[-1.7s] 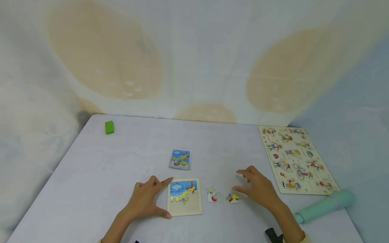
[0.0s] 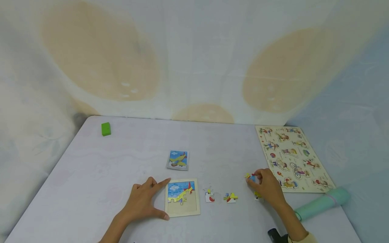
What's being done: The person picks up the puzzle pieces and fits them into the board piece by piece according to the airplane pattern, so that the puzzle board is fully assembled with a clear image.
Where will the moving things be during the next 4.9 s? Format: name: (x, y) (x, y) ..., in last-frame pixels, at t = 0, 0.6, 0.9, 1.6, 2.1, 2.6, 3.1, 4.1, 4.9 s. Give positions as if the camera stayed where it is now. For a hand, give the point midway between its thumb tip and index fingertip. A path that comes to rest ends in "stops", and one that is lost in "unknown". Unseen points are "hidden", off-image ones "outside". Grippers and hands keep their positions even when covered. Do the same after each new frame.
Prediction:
blue, yellow and red puzzle piece: (253, 178) (246, 178) (234, 181) (206, 194) (191, 195) stops
right hand: (252, 179) (244, 178) (233, 183) (204, 196) (191, 195) (190, 195) (187, 206) (189, 207) (210, 196)

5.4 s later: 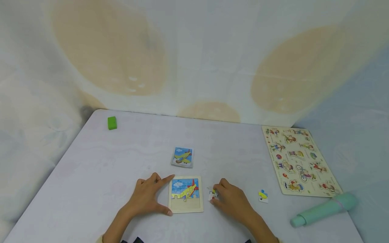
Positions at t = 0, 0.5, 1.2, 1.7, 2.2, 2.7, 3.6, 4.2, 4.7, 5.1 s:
white puzzle piece with red patch: (213, 194) (205, 198) (178, 203) stops
right hand: (213, 196) (205, 199) (178, 203) (175, 205) (176, 216) (189, 210) (234, 198) (235, 198) (235, 199) (235, 201)

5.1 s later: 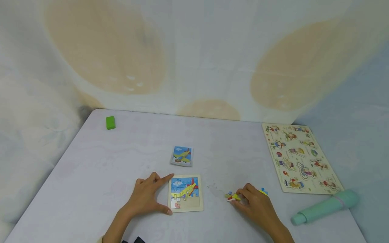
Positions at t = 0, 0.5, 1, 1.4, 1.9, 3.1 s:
yellow, red and white puzzle piece: (233, 196) (229, 199) (213, 199) (196, 202) (184, 201) (185, 202)
right hand: (235, 200) (231, 202) (214, 202) (198, 204) (188, 202) (187, 215)

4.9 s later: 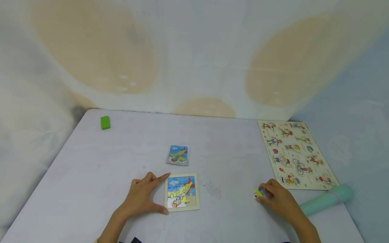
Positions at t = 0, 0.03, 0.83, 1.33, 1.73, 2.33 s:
white, yellow and blue puzzle piece: (259, 193) (259, 193) (225, 196) (207, 199) (194, 200) (192, 200)
right hand: (258, 195) (258, 196) (225, 198) (206, 200) (194, 200) (191, 203)

